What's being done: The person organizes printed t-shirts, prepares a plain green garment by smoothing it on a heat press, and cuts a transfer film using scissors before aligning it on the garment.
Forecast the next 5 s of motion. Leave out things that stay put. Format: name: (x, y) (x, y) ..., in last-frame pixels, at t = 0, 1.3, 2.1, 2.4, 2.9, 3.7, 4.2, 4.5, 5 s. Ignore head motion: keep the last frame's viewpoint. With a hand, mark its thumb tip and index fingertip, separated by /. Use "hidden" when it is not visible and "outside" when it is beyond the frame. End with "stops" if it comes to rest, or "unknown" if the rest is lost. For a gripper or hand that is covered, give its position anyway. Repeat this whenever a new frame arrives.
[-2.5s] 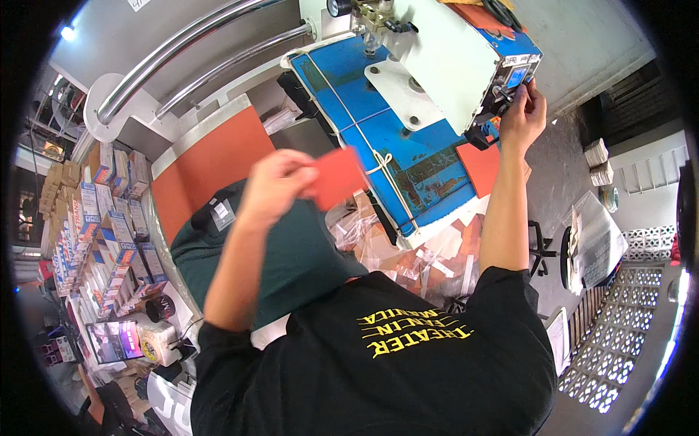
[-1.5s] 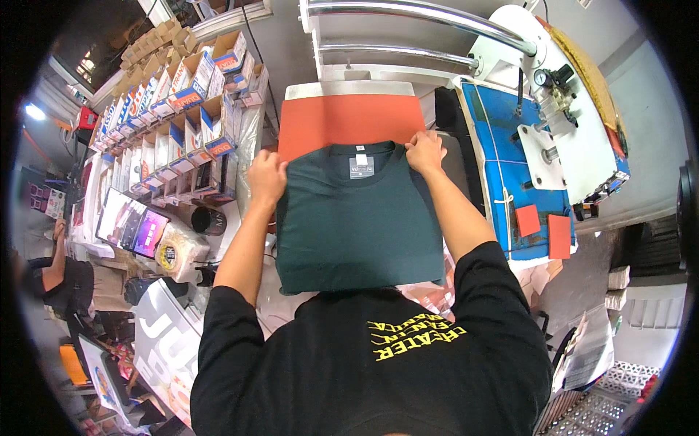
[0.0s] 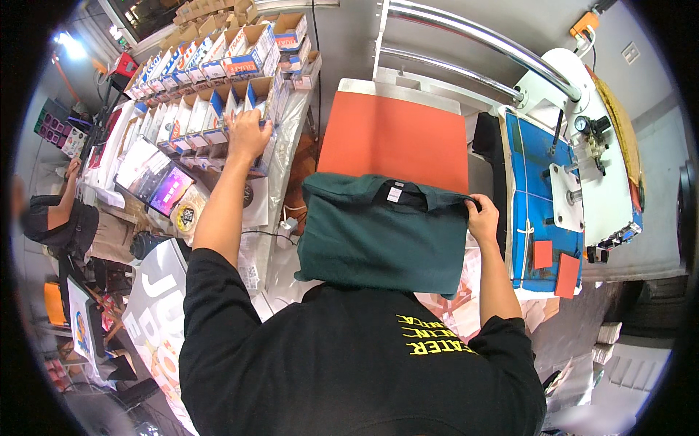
dark green t-shirt: (382, 238) (389, 237) (397, 242) (398, 245) (423, 182) (391, 172) (395, 168) (396, 173) (392, 190)
left hand: (269, 123)/(258, 119) (323, 186)/(328, 173) (284, 178)/(286, 169) (269, 197)/(270, 191) (253, 95)/(251, 94) (317, 81)/(316, 80) (390, 110)/(391, 98) (384, 220)/(393, 193) (301, 223)/(311, 225)
right hand: (468, 201)/(472, 198) (490, 202)/(491, 203) (513, 232)/(514, 229) (527, 247)/(528, 242) (572, 176)/(569, 174) (474, 110)/(476, 113) (402, 112)/(412, 100) (403, 211)/(409, 185) (459, 262)/(451, 259)

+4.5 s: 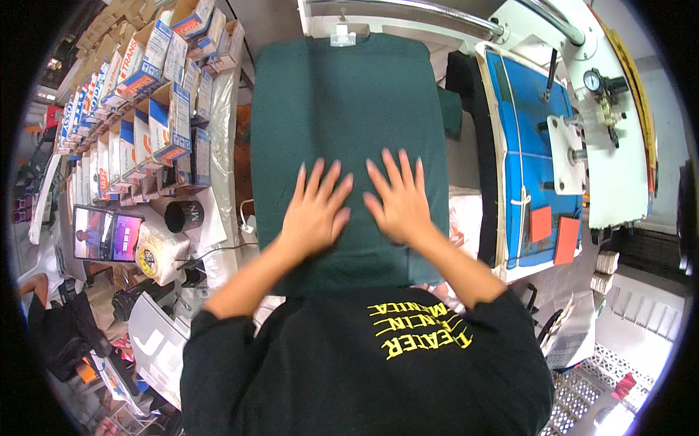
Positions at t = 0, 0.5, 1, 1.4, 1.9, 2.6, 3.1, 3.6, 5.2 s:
dark green t-shirt: (349, 158) (353, 177) (338, 195) (359, 195) (349, 167) (349, 144) (343, 149) (344, 152) (355, 182)
left hand: (347, 213)/(352, 180) (260, 229)/(272, 226) (243, 250)/(246, 253) (237, 255)/(243, 249) (271, 247)/(275, 245) (228, 103)/(241, 101) (233, 101)/(241, 96) (250, 110)/(243, 119) (224, 256)/(221, 253)
right hand: (368, 198)/(371, 165) (444, 234)/(435, 230) (472, 236)/(465, 234) (470, 236)/(462, 236) (446, 225)/(432, 230) (457, 96)/(455, 97) (467, 99)/(460, 101) (440, 101)/(455, 102) (611, 175)/(618, 159)

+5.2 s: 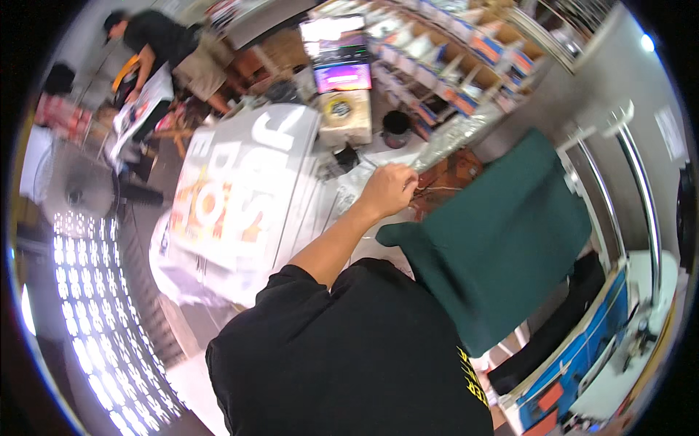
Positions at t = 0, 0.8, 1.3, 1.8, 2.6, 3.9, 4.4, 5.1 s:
"JUST DO EAT" transfer film: (240, 183) (223, 192) (158, 155) (425, 185) (502, 242) (520, 252) (519, 257) (512, 260)
black-handled scissors: hidden hidden hidden hidden (460, 347) (465, 337) (482, 323) (503, 313)
left hand: (410, 183)/(409, 178) (296, 125)/(289, 107) (179, 52)/(175, 34) (535, 235)/(541, 225) (505, 268)/(519, 233) (484, 318)/(488, 321) (485, 324)/(489, 328) (479, 329)/(484, 334)

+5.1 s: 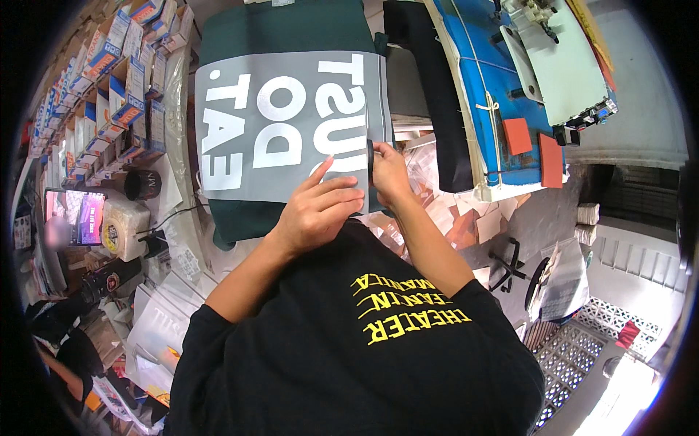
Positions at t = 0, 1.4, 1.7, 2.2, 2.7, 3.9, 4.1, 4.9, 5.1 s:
"JUST DO EAT" transfer film: (289, 128) (280, 89) (283, 91) (283, 92) (285, 95) (276, 107) (273, 109) (271, 118) (270, 123)
black-handled scissors: (370, 150) (369, 218) (367, 199) (368, 202) (367, 181) (371, 195) (357, 204) (357, 185) (357, 183)
left hand: (348, 206)/(356, 205) (281, 124)/(274, 106) (327, 153)/(327, 133) (348, 166)/(352, 149) (354, 166)/(359, 160) (260, 134)/(261, 95) (286, 151)/(291, 115) (339, 174)/(344, 166) (338, 178)/(344, 171)
right hand: (367, 148)/(362, 147) (371, 233)/(368, 219) (362, 208)/(361, 197) (363, 212)/(363, 201) (361, 184)/(359, 181) (370, 208)/(364, 199) (352, 216)/(350, 204) (351, 193)/(349, 189) (350, 189)/(348, 187)

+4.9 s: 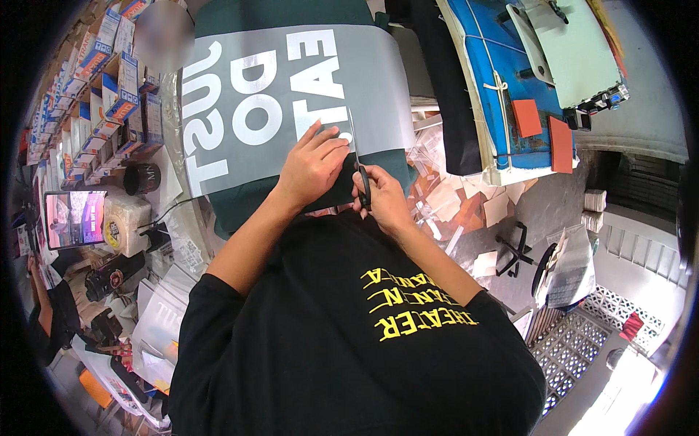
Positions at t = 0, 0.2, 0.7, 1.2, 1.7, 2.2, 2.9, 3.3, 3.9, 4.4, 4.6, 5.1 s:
"JUST DO EAT" transfer film: (268, 102) (266, 108) (262, 108) (261, 116) (260, 113) (259, 116) (265, 137) (266, 140) (266, 145) (263, 151) (263, 152) (228, 91)
black-handled scissors: (359, 169) (360, 167) (356, 130) (354, 94) (408, 82) (391, 143) (356, 148) (356, 151) (355, 139) (355, 118) (355, 114) (432, 133)
left hand: (341, 158)/(346, 149) (339, 162)/(346, 154) (337, 173)/(343, 167) (340, 188)/(344, 181) (276, 144)/(255, 126) (286, 152)/(281, 126) (313, 203)/(334, 177) (314, 206)/(336, 179) (311, 213)/(337, 188) (312, 223)/(335, 197) (310, 222)/(332, 195) (168, 148)/(176, 112)
right hand: (353, 177)/(351, 173) (353, 173)/(351, 171) (348, 131)/(346, 140) (345, 90)/(342, 99) (401, 85)/(400, 84) (387, 152)/(385, 141) (353, 152)/(350, 151) (349, 155)/(349, 153) (348, 144)/(348, 144) (346, 117)/(346, 124) (347, 115)/(348, 122) (428, 150)/(426, 137)

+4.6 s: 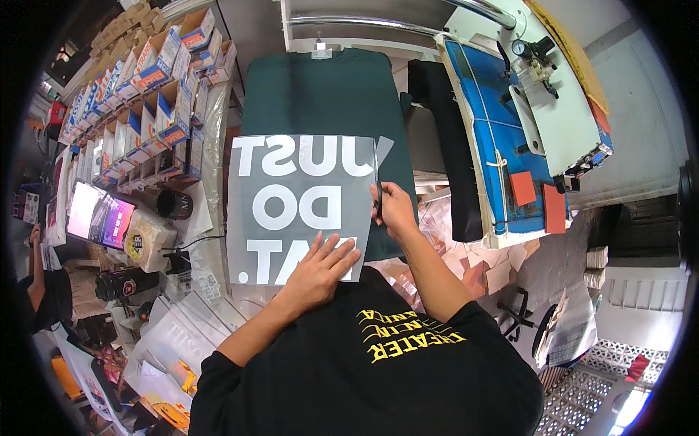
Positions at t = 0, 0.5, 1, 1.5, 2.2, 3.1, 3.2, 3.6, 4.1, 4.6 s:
"JUST DO EAT" transfer film: (300, 208) (288, 152) (318, 166) (323, 167) (324, 147) stops
black-handled scissors: (378, 185) (441, 205) (560, 152) (596, 101) (602, 116) stops
left hand: (334, 273)/(356, 253) (230, 187)/(239, 157) (261, 209)/(266, 194) (282, 212)/(280, 186) (282, 196)/(275, 176) (269, 200)/(266, 179) (270, 200)/(266, 178) (273, 201)/(270, 186) stops
right hand: (372, 186)/(372, 191) (437, 219)/(436, 208) (553, 162)/(562, 139) (601, 107)/(600, 99) (384, 197)/(391, 176) stops

